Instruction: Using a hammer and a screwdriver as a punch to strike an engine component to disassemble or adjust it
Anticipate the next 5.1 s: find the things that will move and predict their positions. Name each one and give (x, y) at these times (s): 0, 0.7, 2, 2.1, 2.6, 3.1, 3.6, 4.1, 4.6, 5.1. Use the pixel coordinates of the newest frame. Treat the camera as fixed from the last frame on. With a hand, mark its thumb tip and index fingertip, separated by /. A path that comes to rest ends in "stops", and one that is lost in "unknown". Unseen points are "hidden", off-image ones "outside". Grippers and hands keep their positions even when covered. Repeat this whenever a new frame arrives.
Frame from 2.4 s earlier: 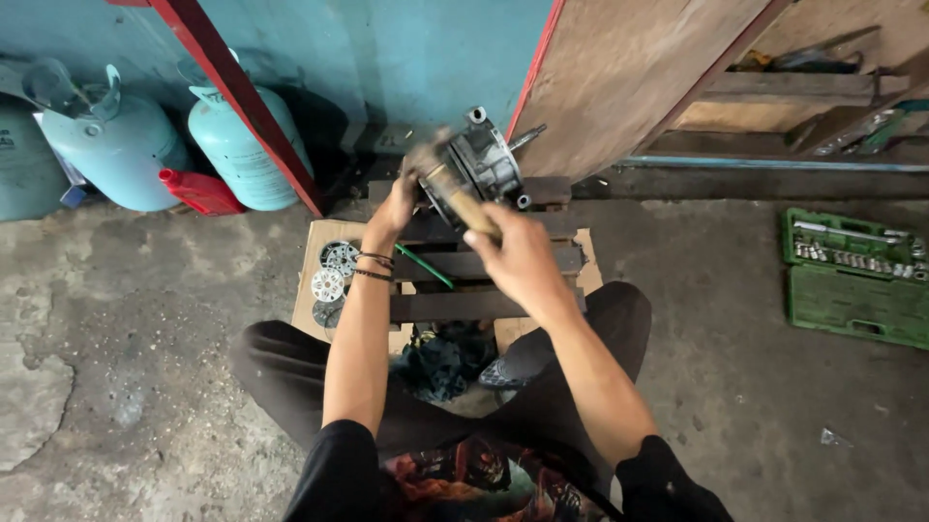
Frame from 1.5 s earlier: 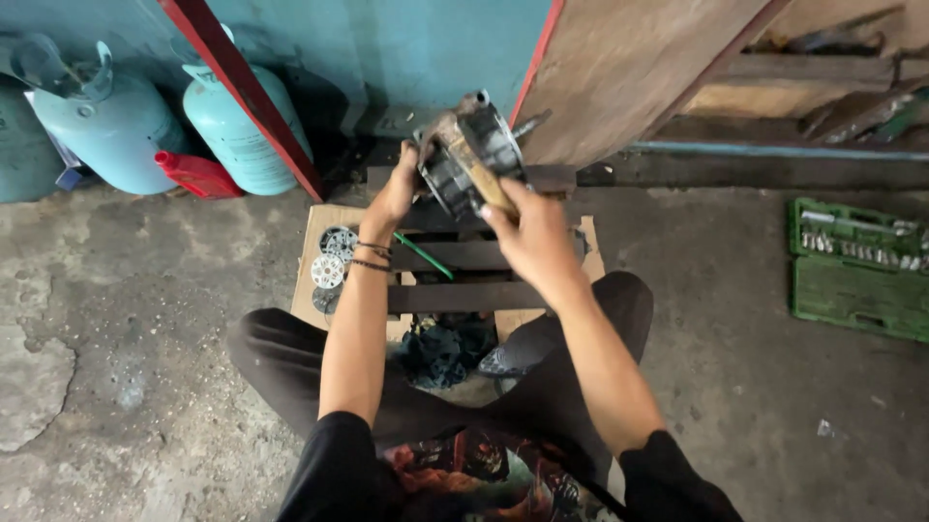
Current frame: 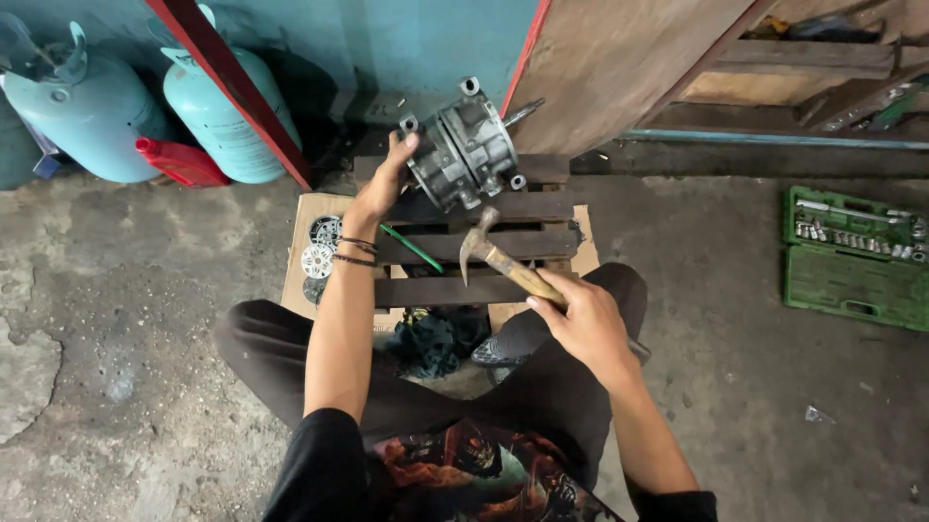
gray metal compressor housing: (463, 152) (468, 158) (474, 185) (474, 182) (476, 178) (474, 188) (492, 216) (492, 228) (497, 231) (491, 224)
claw hammer with wooden handle: (540, 287) (541, 280) (589, 324) (592, 324) (588, 236) (550, 205) (571, 235) (575, 259) (584, 270) (565, 269)
left hand: (409, 139)/(389, 135) (420, 159)/(410, 145) (446, 218)/(435, 147) (447, 217)/(435, 144) (442, 159)/(424, 145) (461, 180)/(441, 149) (487, 243)/(451, 195) (493, 284)/(447, 187) (497, 296)/(458, 196) (488, 283)/(454, 188)
right hand: (533, 305)/(537, 275) (534, 291)/(540, 263) (583, 346)/(590, 320) (588, 349)/(592, 322) (560, 244)/(572, 250) (502, 210)/(540, 212) (517, 251)/(553, 250) (529, 269)/(562, 263) (535, 276)/(568, 270) (522, 267)/(557, 262)

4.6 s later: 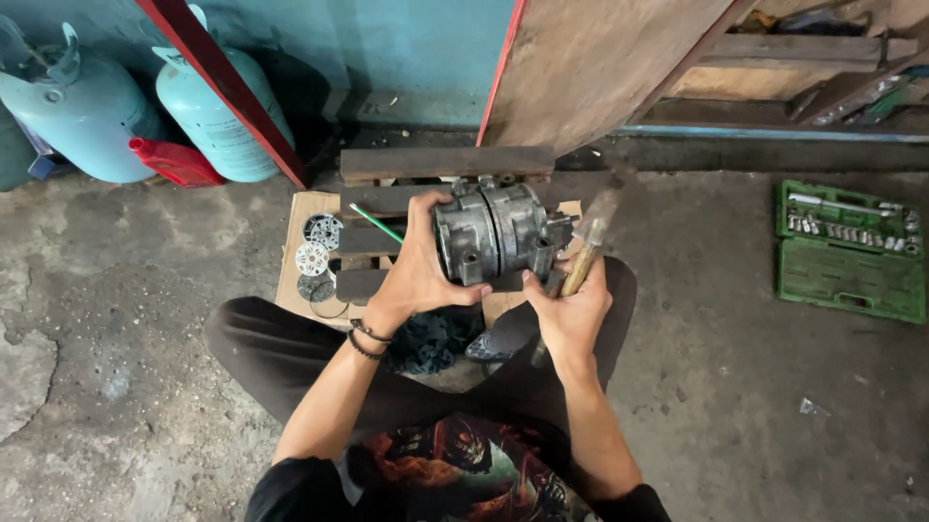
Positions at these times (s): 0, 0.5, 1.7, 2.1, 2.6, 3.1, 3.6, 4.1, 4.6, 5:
gray metal compressor housing: (489, 232) (483, 225) (473, 199) stops
claw hammer with wooden handle: (578, 270) (559, 269) (526, 278) (495, 300) (506, 297) (526, 345) (511, 336) (513, 344) (528, 347) (574, 206)
left hand: (489, 297)/(450, 197) (480, 284)/(446, 189) (469, 267)/(437, 178) (469, 267)/(437, 177) (469, 267)/(439, 177) (471, 256)/(440, 164) (468, 258)/(437, 165) (466, 258)/(435, 166) (469, 260)/(433, 163) (454, 199)/(408, 168)
right hand: (528, 275)/(561, 270) (516, 266)/(551, 262) (520, 282)/(518, 283) (481, 308)/(496, 294) (489, 307)/(502, 292) (513, 351)/(518, 336) (497, 348)/(504, 328) (497, 352)/(508, 328) (509, 349)/(518, 335) (533, 196)/(559, 206)

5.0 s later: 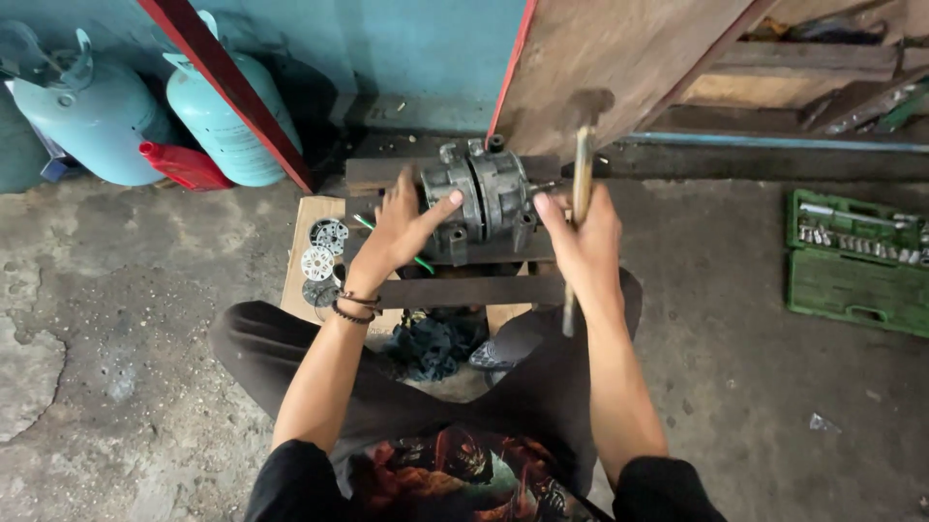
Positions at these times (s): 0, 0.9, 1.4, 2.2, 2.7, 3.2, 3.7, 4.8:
claw hammer with wooden handle: (581, 207) (562, 203) (562, 213) (557, 222) (555, 220) (564, 212) (556, 222) (503, 286)
left hand: (460, 199)/(415, 167) (475, 228)/(434, 180) (463, 241)/(436, 171) (457, 251)/(432, 175) (447, 247)/(431, 170) (448, 246)/(449, 166) (453, 246)/(447, 184) (456, 217)/(427, 132)
right hand: (540, 197)/(566, 207) (524, 204)/(555, 196) (519, 216)/(548, 204) (518, 228)/(547, 216) (519, 229)/(546, 218) (515, 226)/(551, 205) (514, 237)/(546, 218) (479, 295)/(485, 279)

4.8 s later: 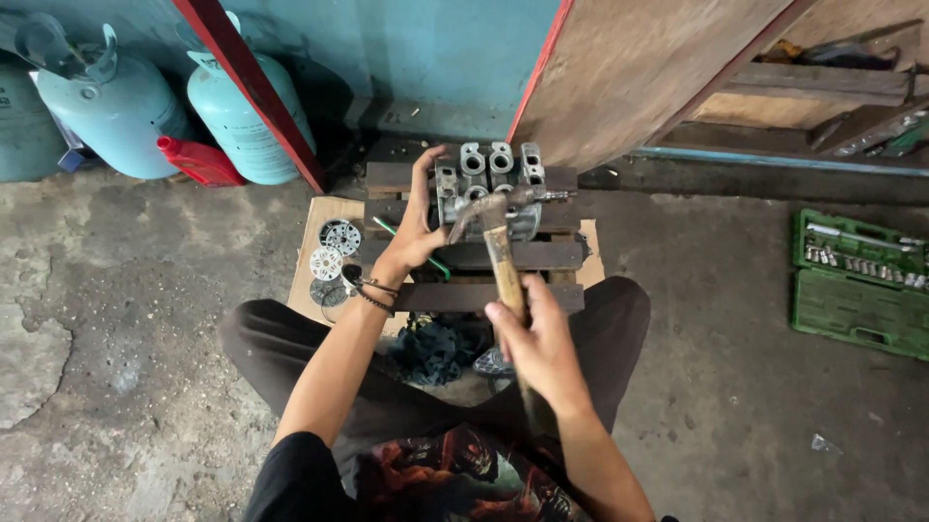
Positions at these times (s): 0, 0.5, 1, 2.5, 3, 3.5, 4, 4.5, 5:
claw hammer with wooden handle: (512, 297) (498, 310) (493, 341) (536, 339) (524, 349) (539, 333) (559, 343) (588, 347) (590, 252)
left hand: (468, 226)/(443, 141) (467, 225)/(445, 138) (460, 232)/(444, 142) (461, 236)/(444, 140) (461, 235)/(442, 141) (464, 239)/(444, 141) (468, 234)/(445, 142) (479, 235)/(438, 137) (454, 180)/(418, 161)
right hand: (489, 305)/(494, 289) (476, 324)/(481, 306) (476, 353)/(480, 339) (514, 351)/(519, 332) (509, 356)/(510, 336) (520, 340)/(522, 324) (537, 345)/(536, 321) (569, 342)/(569, 324) (562, 228)/(573, 234)

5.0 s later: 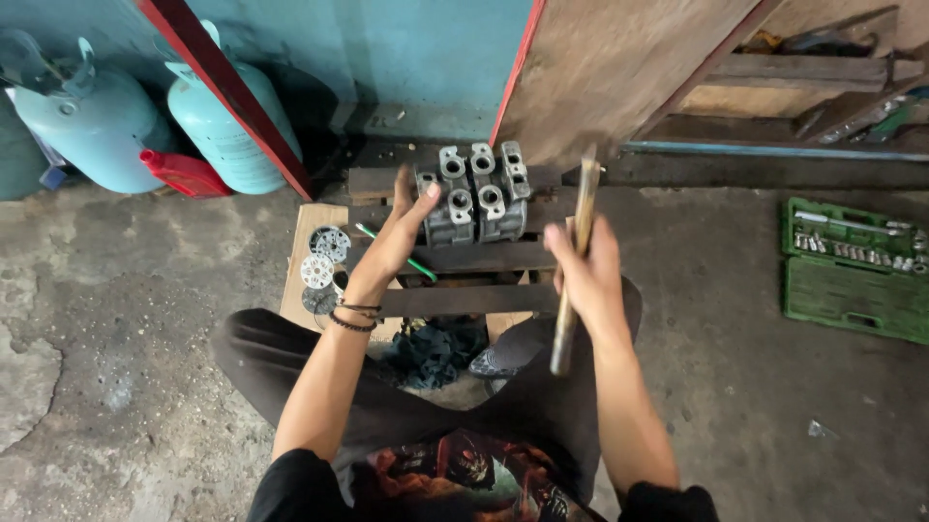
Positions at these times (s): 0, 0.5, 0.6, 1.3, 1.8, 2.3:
gray metal compressor housing: (473, 196) (471, 200) (473, 201) (473, 216) (477, 220) (481, 218)
claw hammer with wooden handle: (578, 251) (554, 194) (557, 190) (556, 233) (557, 257) (519, 292)
left hand: (440, 185)/(404, 167) (455, 203)/(424, 183) (458, 209)/(423, 178) (460, 279)/(427, 164) (459, 279)/(437, 182) (458, 279)/(441, 181)
right hand: (550, 228)/(560, 233) (504, 181)/(534, 181) (502, 184)/(537, 176) (508, 261)/(544, 231) (525, 257)/(549, 260) (502, 293)/(505, 297)

